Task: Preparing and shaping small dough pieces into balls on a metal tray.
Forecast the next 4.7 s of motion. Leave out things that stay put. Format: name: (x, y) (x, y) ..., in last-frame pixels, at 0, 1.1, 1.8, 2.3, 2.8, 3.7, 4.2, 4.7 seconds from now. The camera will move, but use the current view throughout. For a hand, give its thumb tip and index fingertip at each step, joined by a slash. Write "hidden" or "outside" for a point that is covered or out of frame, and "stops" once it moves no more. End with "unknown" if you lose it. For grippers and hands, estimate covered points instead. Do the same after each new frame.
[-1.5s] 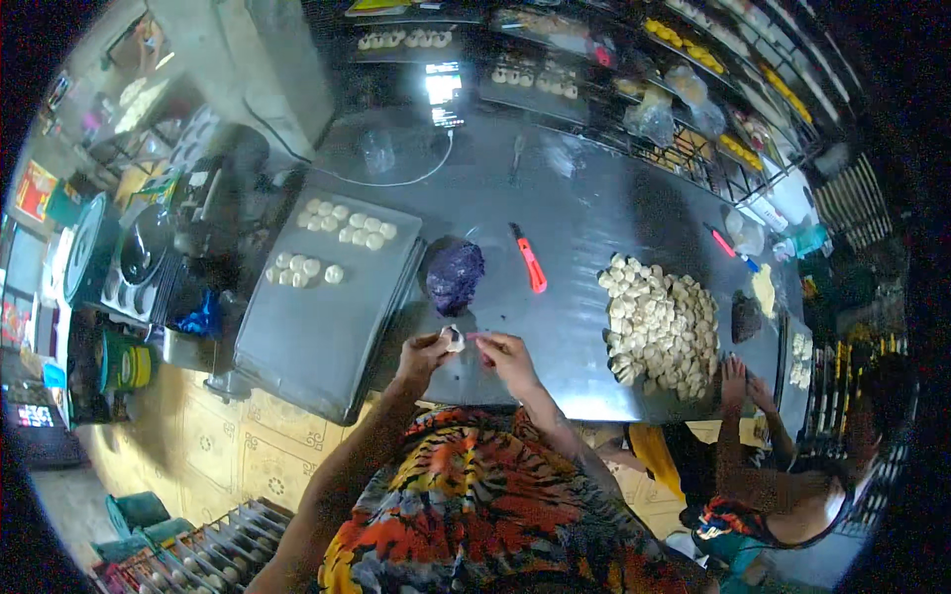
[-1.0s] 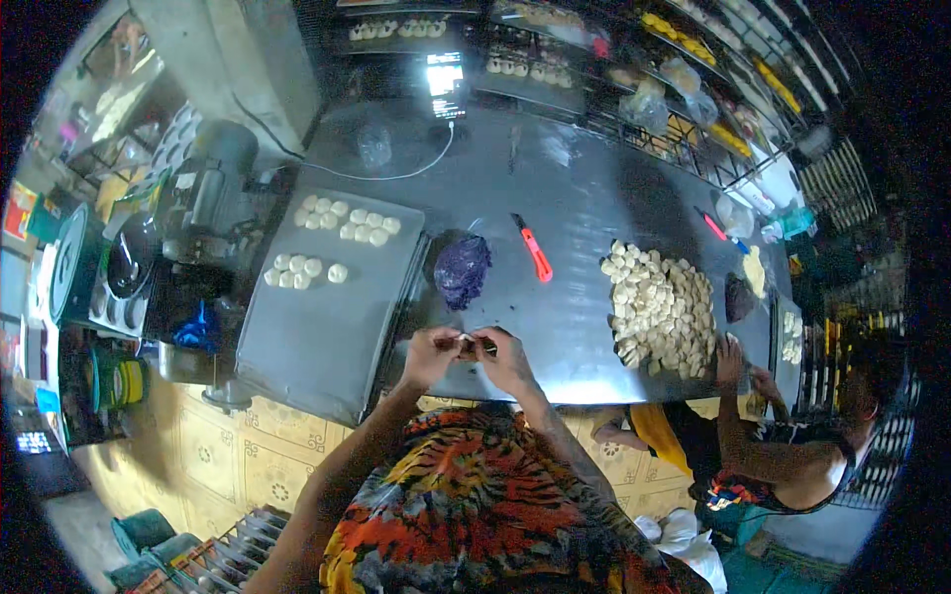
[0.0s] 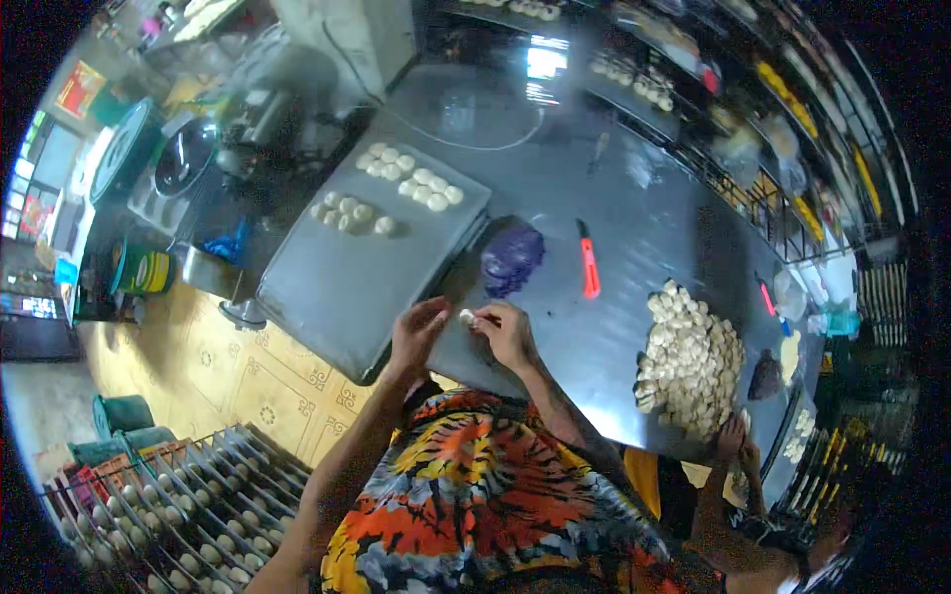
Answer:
small white dough ball: (467, 316) (372, 239) stops
small white dough ball: hidden (646, 301) (434, 312) (454, 342) (498, 329) (515, 348) (490, 333) (402, 232)
left hand: (450, 322)/(450, 307) (389, 282)/(389, 262) (436, 315)/(439, 320) (456, 348)/(457, 344) (500, 343)/(496, 344) (503, 357)/(506, 352) (478, 330)/(478, 318) (394, 249)/(403, 237)
right hand: (476, 325)/(473, 323) (635, 309)/(639, 299) (516, 300)/(522, 291) (515, 294)/(520, 296) (503, 334)/(507, 321) (522, 353)/(518, 343) (493, 337)/(491, 329) (467, 305)/(468, 289)

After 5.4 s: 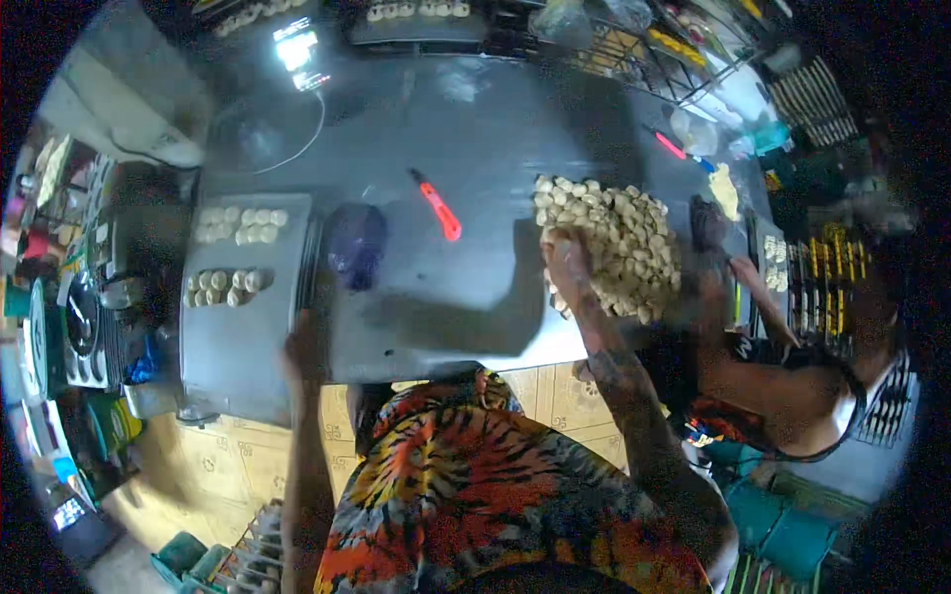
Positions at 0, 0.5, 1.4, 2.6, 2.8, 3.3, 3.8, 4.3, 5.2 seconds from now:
small white dough ball: (551, 238) (345, 315) (349, 341) (397, 315) (411, 329) (358, 327) (257, 321) (245, 301) (246, 299)
left hand: (339, 328)/(337, 309) (369, 318)/(376, 317) (364, 338)/(368, 337) (403, 324)/(403, 316) (412, 339)/(411, 328) (355, 337)/(352, 320) (271, 325)/(272, 314) (258, 314)/(255, 292) (358, 331)/(364, 315)
right hand: (548, 240)/(552, 232) (399, 288)/(393, 275) (404, 238)/(399, 234) (407, 322)/(402, 310) (417, 329)/(411, 319) (378, 324)/(372, 317) (321, 340)/(308, 313) (550, 263)/(552, 240) (499, 266)/(501, 252)

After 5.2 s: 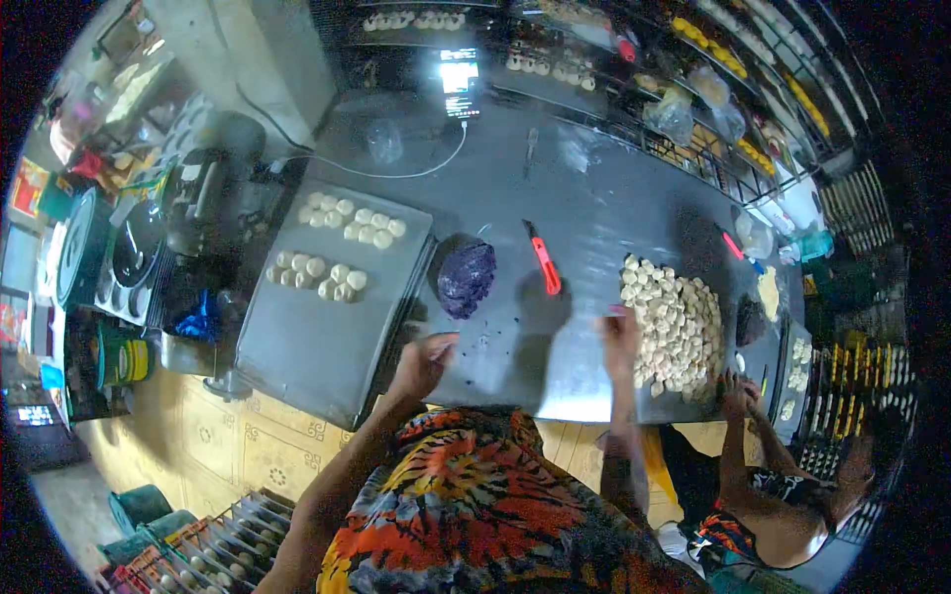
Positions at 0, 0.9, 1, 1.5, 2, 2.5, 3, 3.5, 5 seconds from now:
small white dough ball: (615, 312) (430, 387) (424, 380) (421, 360) (474, 353) (441, 352) (470, 344) (483, 357) (370, 286)
left hand: (445, 354)/(454, 341) (431, 393)/(431, 394) (431, 388)/(430, 389) (425, 369)/(423, 366) (467, 347)/(473, 352) (459, 355)/(458, 346) (474, 374)/(473, 362) (479, 372)/(478, 361) (382, 325)/(383, 308)
right hand: (589, 326)/(592, 314) (485, 280)/(479, 263) (486, 281)/(481, 266) (488, 281)/(490, 276) (471, 342)/(469, 335) (455, 350)/(451, 335) (481, 352)/(480, 339) (481, 368)/(481, 363) (628, 311)/(630, 303)

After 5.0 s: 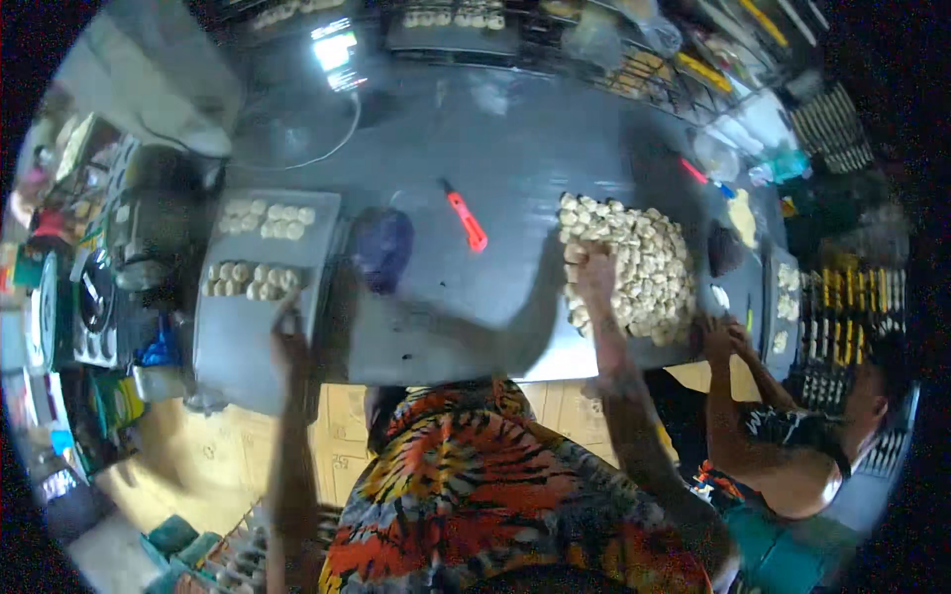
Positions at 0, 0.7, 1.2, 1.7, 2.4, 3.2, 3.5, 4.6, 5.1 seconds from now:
small white dough ball: (580, 252) (329, 316) (350, 326) (379, 364) (379, 313) (424, 339) (393, 338) (266, 305) (283, 295)
left hand: (317, 315)/(316, 298) (340, 318)/(343, 319) (358, 337)/(360, 335) (387, 359)/(390, 357) (395, 328)/(393, 322) (417, 352)/(414, 340) (403, 355)/(397, 335) (293, 313)/(292, 289) (394, 328)/(397, 316)
right hand: (577, 256)/(579, 247) (421, 262)/(417, 249) (426, 260)/(419, 251) (416, 258)/(418, 256) (397, 323)/(394, 312) (430, 340)/(428, 337) (390, 347)/(386, 345) (535, 286)/(532, 270) (475, 257)/(473, 249)

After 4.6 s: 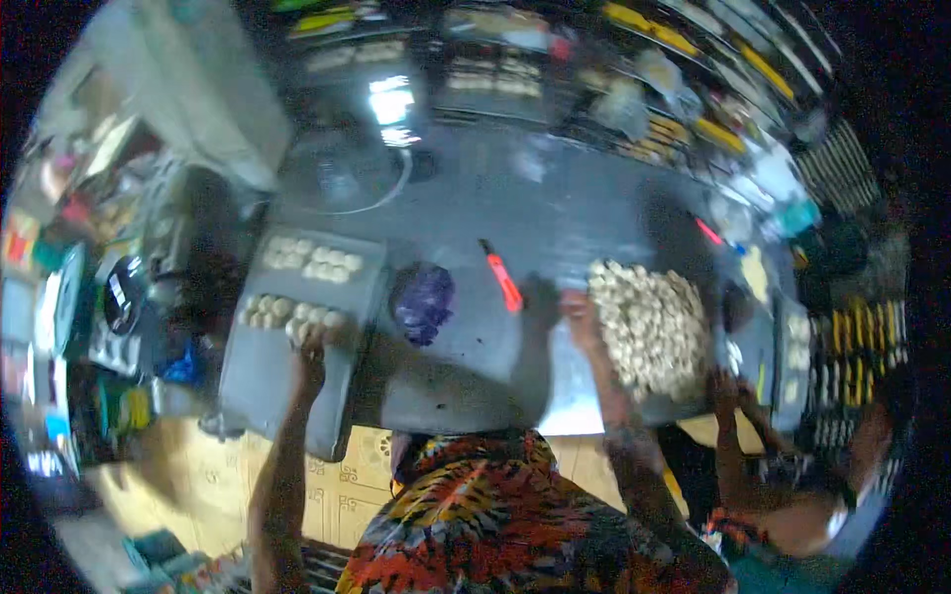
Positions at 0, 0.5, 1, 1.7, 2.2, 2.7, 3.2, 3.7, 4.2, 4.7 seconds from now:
small white dough ball: (314, 336) (332, 329) stops
small white dough ball: hidden (514, 309) (401, 368) (438, 354) (463, 345) (463, 360) (473, 386) (421, 376) (261, 350) hidden
left hand: (338, 348)/(340, 325) (438, 375)/(441, 364) (401, 378)/(407, 371) (435, 419)/(428, 427) (457, 348)/(456, 351) (459, 367)/(458, 362) (464, 400)/(464, 396) (415, 389)/(419, 379) (272, 354)/(271, 346) (253, 354)/(250, 334)
right hand: (571, 347)/(569, 332) (519, 316)/(518, 308) (470, 285)/(463, 276) (466, 290)/(465, 287) (461, 338)/(459, 335) (472, 362)/(469, 360) (475, 390)/(467, 380) (438, 370)/(432, 366) (335, 369)/(329, 352) (491, 380)/(489, 366)

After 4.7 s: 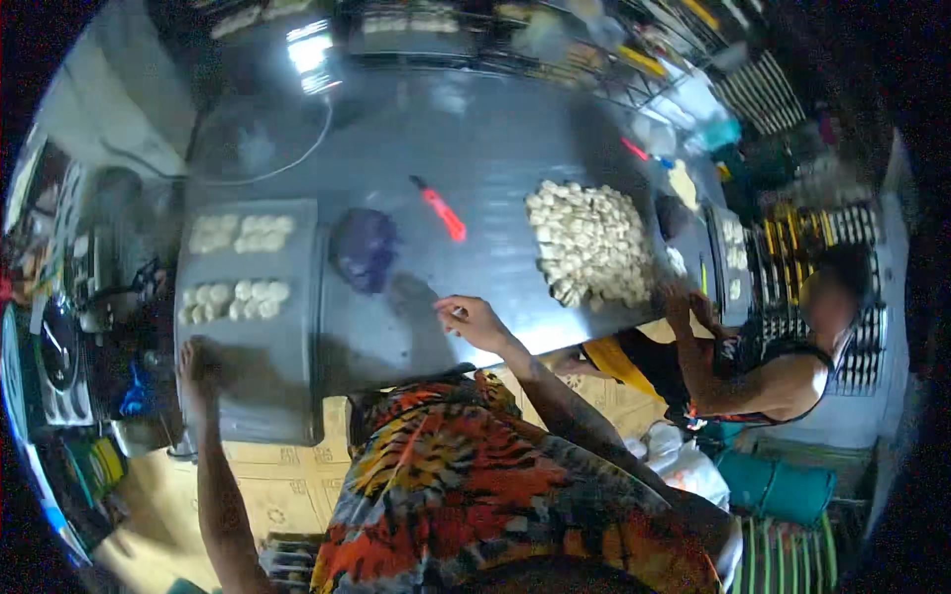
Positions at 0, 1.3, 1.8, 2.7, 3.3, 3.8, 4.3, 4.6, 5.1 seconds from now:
small white dough ball: hidden (318, 318) (393, 356) (399, 331) (427, 352) (309, 359) (176, 376) (191, 368) (205, 354)
left hand: (198, 364)/(190, 343) (329, 329)/(333, 328) (382, 356)/(386, 355) (401, 331)/(398, 322) (416, 356)/(414, 353) (327, 356)/(319, 339) (202, 373)/(186, 358) (192, 381)/(191, 362) (383, 326)/(377, 311)
right hand: (446, 318)/(440, 305) (406, 274)/(404, 262) (403, 284)/(402, 277) (405, 326)/(403, 313) (425, 345)/(417, 334) (337, 344)/(328, 334) (313, 343)/(299, 325) (440, 313)/(431, 299) (485, 204)/(481, 197)

